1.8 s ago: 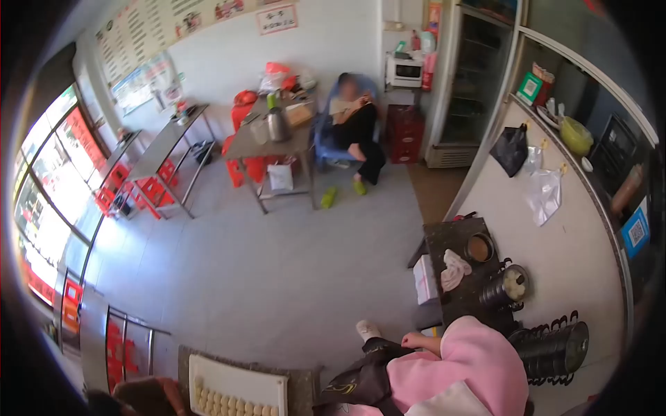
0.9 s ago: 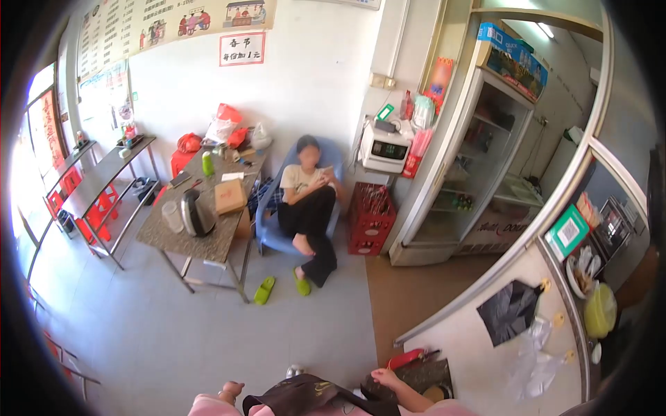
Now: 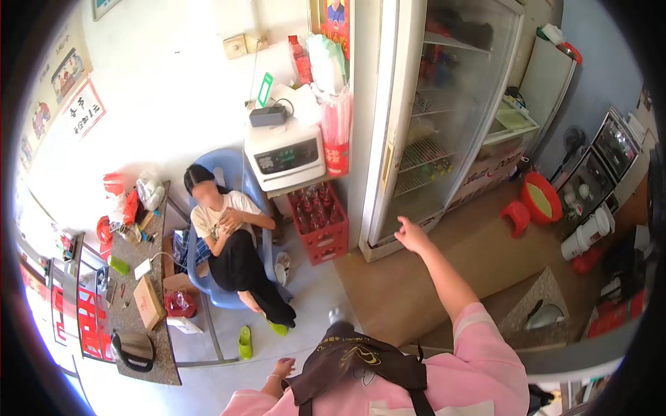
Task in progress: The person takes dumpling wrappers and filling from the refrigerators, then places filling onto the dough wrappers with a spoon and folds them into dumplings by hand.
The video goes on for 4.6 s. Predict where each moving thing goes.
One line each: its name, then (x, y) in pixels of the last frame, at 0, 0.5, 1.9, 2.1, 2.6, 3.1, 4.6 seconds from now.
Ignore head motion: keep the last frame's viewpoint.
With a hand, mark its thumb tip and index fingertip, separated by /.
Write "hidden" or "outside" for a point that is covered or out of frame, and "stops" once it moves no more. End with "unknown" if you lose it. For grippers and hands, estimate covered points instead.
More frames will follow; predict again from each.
glass refrigerator door: (442, 125) (452, 111) (537, 150) (537, 150) (537, 150) (537, 150) hidden
large plastic bag of dumpling wrappers: hidden hidden (420, 125) (421, 126) (444, 166) (344, 261) (325, 400)
left hand: (295, 356)/(295, 358) (308, 260)/(309, 257) (437, 130)/(428, 124) (429, 131)/(421, 129) (446, 150)/(442, 156) (382, 252)/(377, 257) (326, 390)/(317, 394)
right hand: (395, 236)/(399, 220) (390, 174)/(389, 170) (530, 232)/(526, 231) (530, 227)/(525, 227) (526, 229)/(521, 229) (474, 207)/(468, 211) (286, 272)/(290, 273)

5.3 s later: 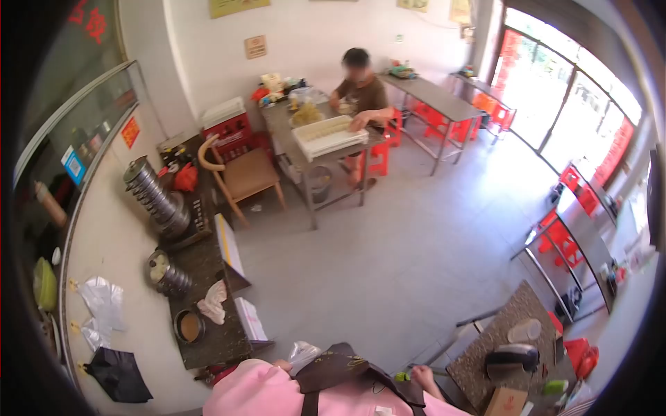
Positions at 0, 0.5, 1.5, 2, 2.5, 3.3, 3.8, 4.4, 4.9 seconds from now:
large plastic bag of dumpling wrappers: (303, 356) (292, 320) (241, 218) (243, 150) (266, 110) (272, 111) (274, 118) (276, 116) (271, 111)
left hand: (292, 370)/(288, 369) (283, 329)/(280, 332) (237, 195)/(234, 202) (238, 119)/(236, 123) (265, 89)/(262, 92) (275, 85)/(275, 88) (276, 95)/(276, 98) (279, 97)/(279, 96) (289, 86)/(291, 83)
right hand: (413, 367)/(412, 368) (389, 267)/(389, 270) (336, 203)/(336, 206) (324, 228)/(324, 232) (302, 201)/(301, 204) (275, 199)/(275, 203) (290, 198)/(291, 201) (293, 205)/(294, 207) (282, 193)/(285, 196)

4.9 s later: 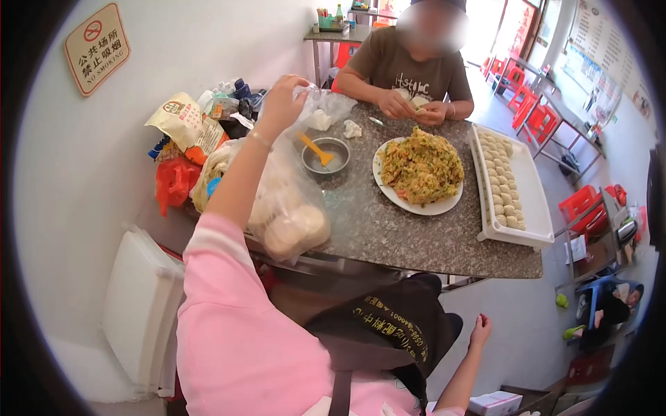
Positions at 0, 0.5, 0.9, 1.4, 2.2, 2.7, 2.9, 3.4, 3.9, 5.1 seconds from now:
large plastic bag of dumpling wrappers: (286, 208) (281, 194) stops
small bagged stack of dumpling wrappers: hidden hidden hidden hidden hidden (258, 57) (266, 47) (414, 251) (411, 253) (417, 239)
crumpled clear plastic bag: (309, 107) (287, 102) (286, 98) (291, 97) (288, 100) stops
left hand: (304, 95)/(303, 81) (271, 119)/(267, 120) (280, 125)/(272, 111) (274, 109)/(275, 103) (273, 124)/(270, 123) (246, 44)/(241, 48) (257, 32)/(251, 36) (403, 239)/(414, 224) (405, 247)/(406, 235) (405, 236)/(406, 227)
right hand: (479, 318)/(480, 316) (469, 334)/(467, 334) (460, 338)/(458, 338) (465, 330)/(462, 330) (463, 336)/(461, 337) (445, 349)/(442, 350) (442, 361)/(439, 362) (478, 339)/(474, 338) (423, 249)/(425, 238) (435, 242)/(439, 237)

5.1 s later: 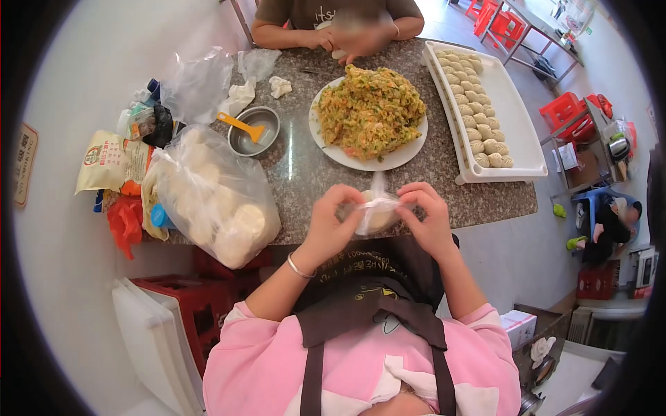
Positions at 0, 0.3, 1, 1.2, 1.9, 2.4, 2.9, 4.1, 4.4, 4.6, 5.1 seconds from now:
left hand: (361, 213)/(360, 202) (353, 207)/(351, 197) (344, 207)/(341, 203) (350, 222)/(336, 212) (331, 237)/(335, 215) (352, 219)/(342, 191) (365, 230)/(351, 193) (483, 131)/(476, 85) (553, 154)/(547, 115) (576, 160)/(573, 135) (600, 193)/(595, 188)
right hand: (401, 211)/(405, 203) (403, 210)/(406, 197) (429, 228)/(422, 217) (392, 223)/(384, 207) (390, 232)/(381, 193) (400, 190)/(392, 186) (388, 206)/(389, 190) (495, 248)/(488, 242) (567, 282)/(562, 280) (642, 236)/(640, 233) unknown

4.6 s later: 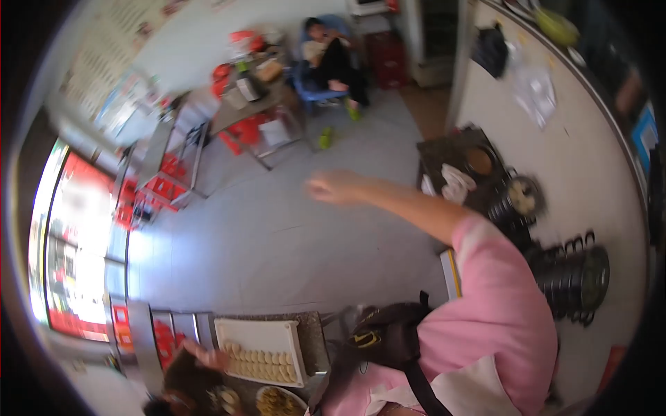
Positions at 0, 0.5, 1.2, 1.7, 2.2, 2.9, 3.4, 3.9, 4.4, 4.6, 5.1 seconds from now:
left hand: (275, 353)/(258, 344) (288, 228)/(285, 225) (328, 124)/(325, 126) (353, 65)/(350, 66) (427, 36)/(428, 37) (487, 29)/(488, 32) (501, 24)/(500, 25) (507, 9)/(506, 10) stops
right hand: (312, 199)/(311, 194) (282, 51)/(287, 46) (386, 16)/(388, 19) (434, 104)/(435, 106) (452, 77)/(452, 81) (489, 78)/(489, 76) (538, 65)/(538, 64) (541, 45)/(540, 47) (533, 18)/(535, 20) stops

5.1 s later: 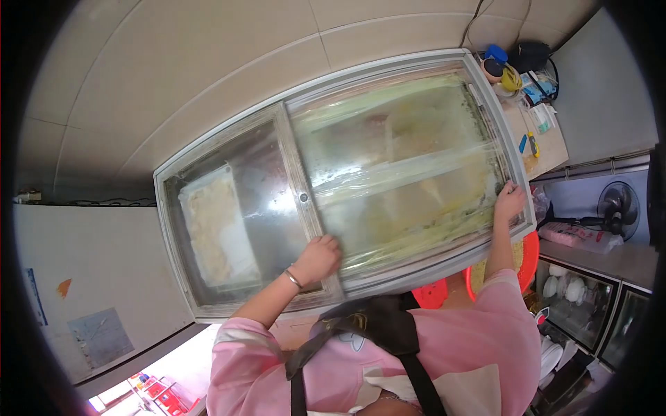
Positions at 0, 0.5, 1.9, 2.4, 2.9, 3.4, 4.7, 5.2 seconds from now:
sliding glass freezer lid with yellowish tape: (401, 175) (349, 186) (349, 186) (332, 193) (323, 188) (395, 166) hidden hidden
small metal spoon: hidden (444, 130) (447, 145) (386, 113) (374, 118) (477, 91) (210, 390) (177, 383)
left hand: (336, 265)/(332, 260) (338, 260)/(335, 256) (335, 257)/(334, 240) (327, 239)/(331, 231) (329, 238)/(330, 234) (330, 241)/(332, 234) (265, 400)/(261, 396) (224, 389)/(223, 386)
right hand: (508, 183)/(514, 187) (440, 176)/(437, 178) (448, 166)/(449, 166) (385, 129)/(395, 127) (385, 127)/(392, 124) (479, 105)/(485, 104) (218, 379)/(217, 377) (181, 373)/(179, 370)

